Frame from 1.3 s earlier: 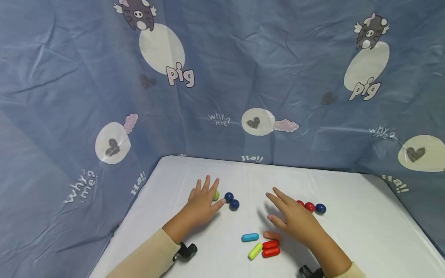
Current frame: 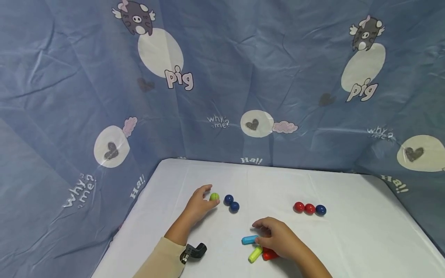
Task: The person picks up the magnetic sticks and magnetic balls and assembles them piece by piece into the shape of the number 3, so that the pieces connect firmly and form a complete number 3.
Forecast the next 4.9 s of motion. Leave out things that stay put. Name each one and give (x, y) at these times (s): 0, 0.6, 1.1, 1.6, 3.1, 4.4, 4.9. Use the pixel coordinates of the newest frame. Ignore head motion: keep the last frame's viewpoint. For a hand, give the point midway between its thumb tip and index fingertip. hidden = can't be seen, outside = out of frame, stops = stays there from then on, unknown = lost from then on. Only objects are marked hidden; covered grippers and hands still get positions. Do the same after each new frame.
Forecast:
lime green magnetic ball: (215, 198) (215, 197) (214, 199) (214, 200) (222, 213) (236, 219) (239, 220)
light blue magnetic stick: (250, 240) (250, 240) (251, 240) (253, 236) (259, 220) (254, 223) (253, 223)
left hand: (211, 193) (212, 196) (211, 198) (212, 200) (218, 213) (232, 218) (235, 219)
right hand: (248, 234) (247, 239) (248, 241) (251, 235) (257, 220) (252, 222) (251, 223)

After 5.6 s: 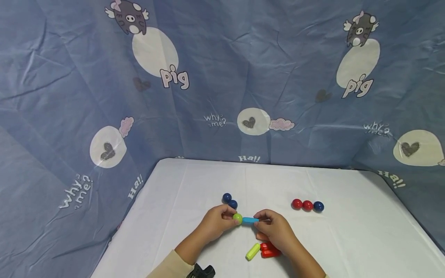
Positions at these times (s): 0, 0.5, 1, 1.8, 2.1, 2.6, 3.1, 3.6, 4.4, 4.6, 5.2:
right hand: (249, 221) (250, 221) (257, 219) (283, 213) (296, 208) (313, 204) (313, 203) (314, 205) stops

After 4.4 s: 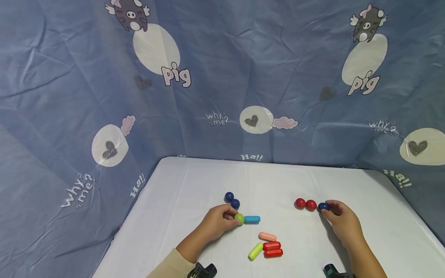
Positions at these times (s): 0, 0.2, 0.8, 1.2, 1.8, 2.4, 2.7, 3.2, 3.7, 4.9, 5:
dark blue magnetic ball: (323, 208) (323, 208) (322, 208) (319, 208) (304, 209) (291, 214) (285, 214) (276, 216) (267, 217) stops
right hand: (320, 207) (319, 207) (316, 207) (313, 206) (298, 207) (285, 212) (280, 214) (271, 216) (262, 217) stops

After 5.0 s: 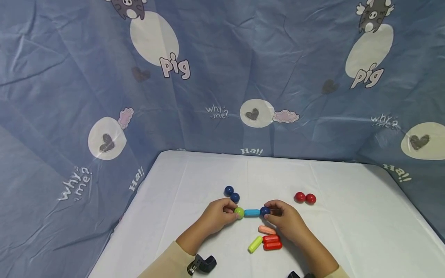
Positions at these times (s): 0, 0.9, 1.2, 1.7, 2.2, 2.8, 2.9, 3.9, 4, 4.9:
red magnetic stick: (271, 239) (271, 239) (271, 239) (271, 239) (271, 239) (272, 241) (272, 241) (275, 237) (275, 237) (277, 223)
right hand: (259, 211) (266, 213) (268, 221) (268, 231) (270, 237) (271, 241) (271, 242) (275, 239) (276, 238) (275, 226)

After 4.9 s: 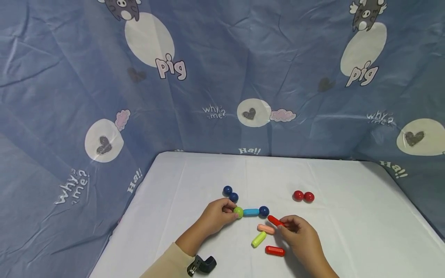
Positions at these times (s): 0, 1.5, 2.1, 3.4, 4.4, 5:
left hand: (233, 212) (234, 211) (235, 209) (220, 188) (223, 190) (219, 194)
right hand: (274, 225) (263, 225) stops

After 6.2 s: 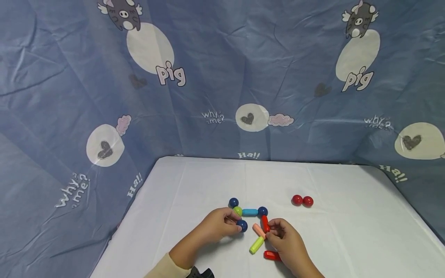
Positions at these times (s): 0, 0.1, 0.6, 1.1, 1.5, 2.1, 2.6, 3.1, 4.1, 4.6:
red magnetic stick: (266, 223) (265, 223) (265, 224) (264, 223) (264, 222) (262, 221) (262, 219) stops
dark blue magnetic ball: (242, 225) (244, 227) (249, 228) (258, 230) (260, 232) (262, 234) (263, 230) stops
left hand: (236, 226) (239, 227) (244, 229) (253, 230) (255, 233) (257, 233) (255, 228) (227, 201) (231, 205) (231, 204)

